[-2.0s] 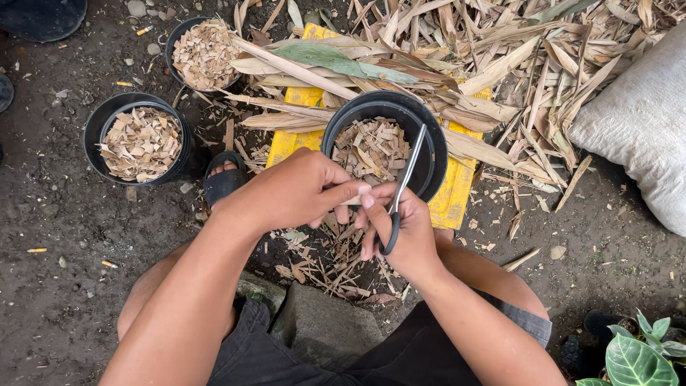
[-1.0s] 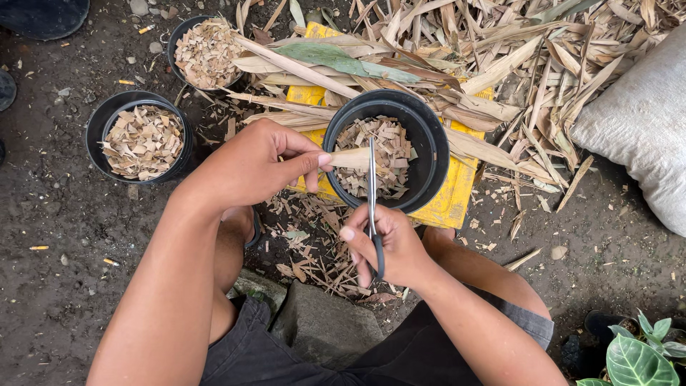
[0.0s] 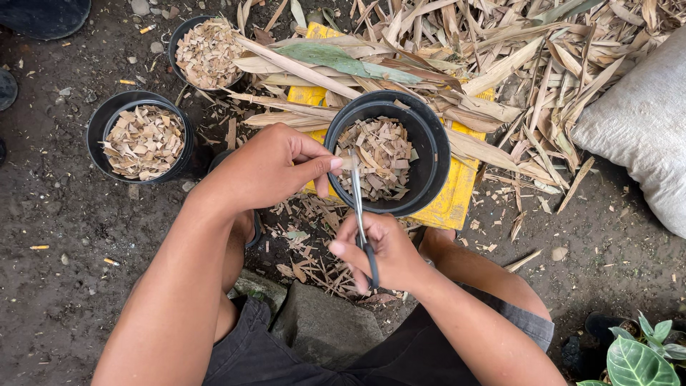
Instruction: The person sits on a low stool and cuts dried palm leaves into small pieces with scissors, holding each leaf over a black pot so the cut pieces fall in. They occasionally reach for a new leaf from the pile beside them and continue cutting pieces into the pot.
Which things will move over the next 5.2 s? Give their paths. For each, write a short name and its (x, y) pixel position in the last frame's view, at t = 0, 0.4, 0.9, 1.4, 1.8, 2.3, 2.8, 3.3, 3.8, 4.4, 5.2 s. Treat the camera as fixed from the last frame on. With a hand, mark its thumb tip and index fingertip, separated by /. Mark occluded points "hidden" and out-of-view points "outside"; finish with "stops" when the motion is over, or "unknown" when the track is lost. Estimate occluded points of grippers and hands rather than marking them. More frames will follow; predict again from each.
black-handled metal scissors: (359, 218) (395, 194) (368, 204) (354, 220) (349, 217) (343, 222) (358, 211) (486, 155) (530, 132) (490, 129) (444, 149)
short dried leaf piece: (344, 163) (353, 194) (343, 155) (341, 159) (337, 158) (334, 162) hidden hidden hidden hidden hidden
left hand: (337, 167)/(339, 176) (344, 194)/(349, 205) (327, 160)/(322, 171) (331, 163)/(325, 174) (331, 162)/(329, 170) (331, 164)/(329, 174) (327, 166)/(316, 171) (337, 180)/(347, 165) (341, 170)/(348, 168) (341, 159)/(357, 153) (383, 166)/(383, 149)
right hand: (336, 243)/(340, 247) (363, 208)/(359, 202) (342, 225)/(337, 215) (330, 244)/(335, 248) (326, 246)/(330, 249) (321, 249)/(331, 256) (333, 233)/(330, 237) (467, 146)/(458, 155) (516, 119)/(497, 126) (462, 128)/(453, 133) (398, 169)/(406, 157)

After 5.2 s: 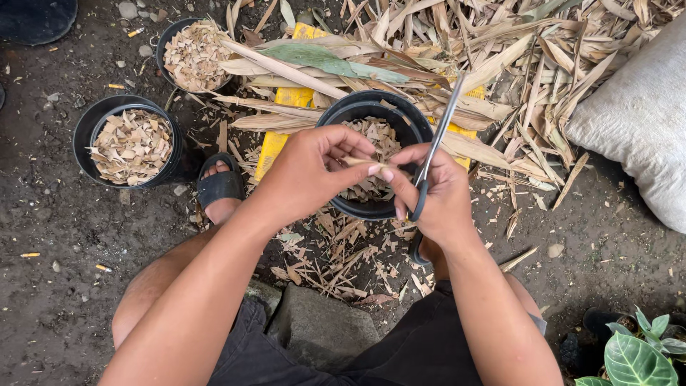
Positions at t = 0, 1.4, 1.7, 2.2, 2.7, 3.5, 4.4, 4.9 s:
black-handled metal scissors: (431, 155) (371, 208) (368, 208) (362, 214) (418, 175) (415, 174) (378, 210) (369, 212)
narrow dried leaf scrap: (367, 164) (356, 150) (354, 153) (351, 154) (368, 186) (367, 179) (368, 146) (359, 155)
left hand: (371, 172)/(371, 155) (338, 150)/(339, 161) (341, 152)/(342, 163) (349, 158)/(350, 163) (365, 187)/(368, 185) (353, 172)/(355, 170) (352, 147)/(352, 144) (354, 159)/(348, 156)
right hand: (386, 174)/(395, 163) (349, 228)/(345, 230) (342, 233)/(344, 240) (336, 237)/(339, 245) (379, 189)/(378, 184) (379, 191)/(380, 187) (357, 232)/(351, 235) (351, 243)/(351, 249)

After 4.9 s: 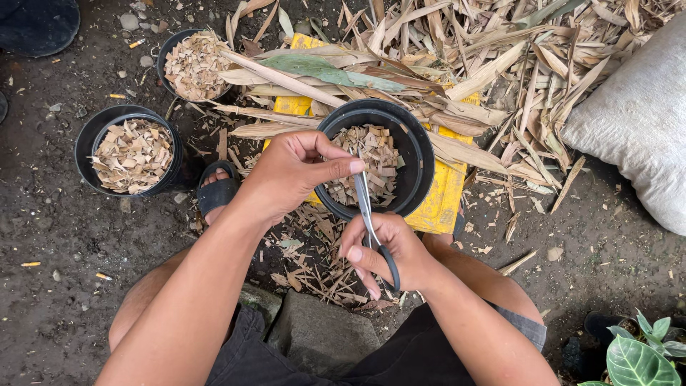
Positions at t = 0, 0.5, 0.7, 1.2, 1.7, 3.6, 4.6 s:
black-handled metal scissors: (368, 220) (368, 220) (371, 218) (503, 153) (535, 142) (682, 225) (395, 224)
long dried palm leaf: (467, 155) (467, 155) (467, 155) (467, 155) (467, 155) (599, 94) (206, 49)
left hand: (353, 167)/(348, 165) (355, 170)/(346, 169) (358, 177)/(350, 176) (347, 178)/(347, 154) (332, 156)/(329, 146) (365, 162)/(362, 156) (334, 114)/(334, 113)
right hand: (350, 251)/(350, 256) (356, 252)/(354, 257) (356, 245)/(357, 253) (475, 154)/(466, 159) (504, 159)/(509, 153) outside/(677, 197) (372, 255)/(361, 241)

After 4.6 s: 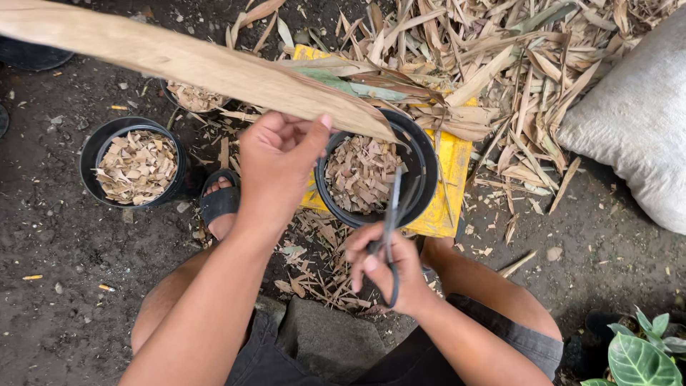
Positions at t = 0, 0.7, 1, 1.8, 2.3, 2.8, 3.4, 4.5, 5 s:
black-handled metal scissors: (389, 228) (370, 225) (367, 223) (364, 223) (363, 220) stops
long dried palm leaf: (204, 66) (197, 91) (194, 82) (190, 82) (191, 102) (187, 99) (187, 93) (190, 91) (198, 103)
left hand: (328, 125)/(328, 123) (318, 174)/(318, 157) (311, 166)/(313, 155) (307, 160)/(312, 150) (312, 157)/(311, 142) (309, 157)/(307, 141) (304, 155)/(307, 146) (314, 165)/(318, 155) (322, 162)/(324, 154)
right hand: (367, 259)/(357, 246) (357, 236)/(352, 254) (355, 235)/(353, 253) (352, 231)/(349, 251) (353, 235)/(336, 246) (342, 232)/(343, 250) (354, 235)/(333, 254) (344, 232)/(343, 250) (350, 233)/(328, 239)

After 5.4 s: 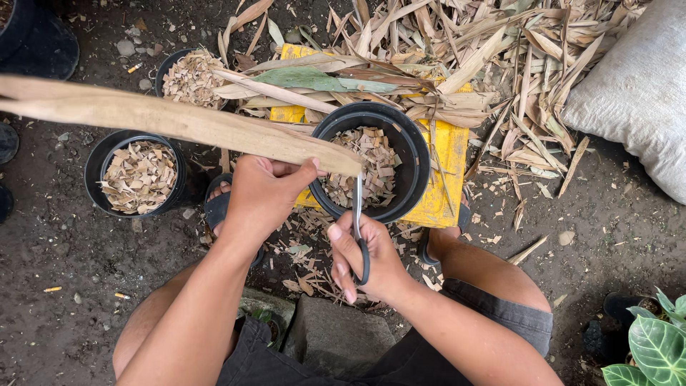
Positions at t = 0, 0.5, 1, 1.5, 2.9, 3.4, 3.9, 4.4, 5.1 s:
black-handled metal scissors: (357, 220) (353, 219) (351, 219) (349, 219) (341, 221) (369, 207) (403, 186) (368, 219) (365, 218)
long dried palm leaf: (182, 122) (188, 119) (184, 121) (191, 109) (195, 129) (223, 131) (246, 132) (218, 134) (217, 133)
left hand: (316, 163)/(318, 155) (319, 168)/(323, 159) (327, 173)/(330, 164) (328, 174)/(333, 167) (330, 175)/(333, 163) (340, 199)/(345, 187) (331, 170)/(333, 165) (310, 156)/(313, 148) (311, 159)/(311, 151)
right hand: (337, 228)/(336, 242) (333, 233)/(329, 244) (330, 232)/(328, 246) (336, 235)/(323, 246) (320, 237)/(318, 246) (346, 212)/(336, 218) (372, 191)/(373, 197) (352, 236)/(339, 233) (341, 229)/(342, 243)

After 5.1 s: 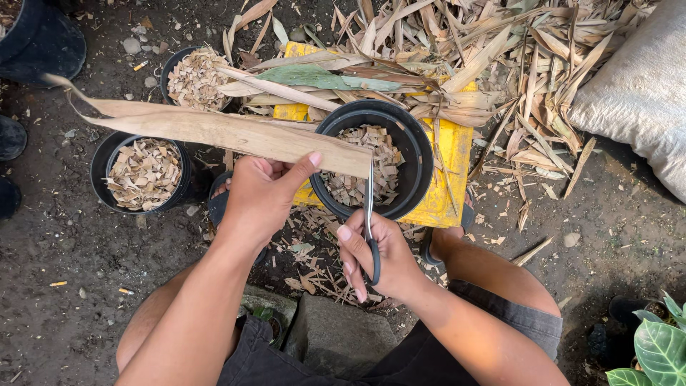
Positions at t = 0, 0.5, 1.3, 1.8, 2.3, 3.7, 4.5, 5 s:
black-handled metal scissors: (369, 218) (363, 217) (358, 217) (356, 219) (352, 219) (394, 194) (364, 216) (359, 215)
long dried palm leaf: (223, 131) (214, 131) (218, 132) (214, 133) (215, 133) (267, 134) (243, 138) (241, 145)
left hand: (316, 158)/(316, 150) (320, 160)/(321, 150) (326, 167)/(327, 159) (328, 167)/(329, 161) (325, 167)/(328, 162) (337, 177)/(345, 173) (311, 155)/(317, 157) (317, 160)/(323, 167)
right hand: (345, 228)/(345, 242) (349, 227)/(338, 240) (342, 227)/(330, 239) (334, 230)/(333, 245) (332, 230)/(323, 243) (365, 198)/(364, 204) (350, 228)/(332, 236) (338, 227)/(331, 242)

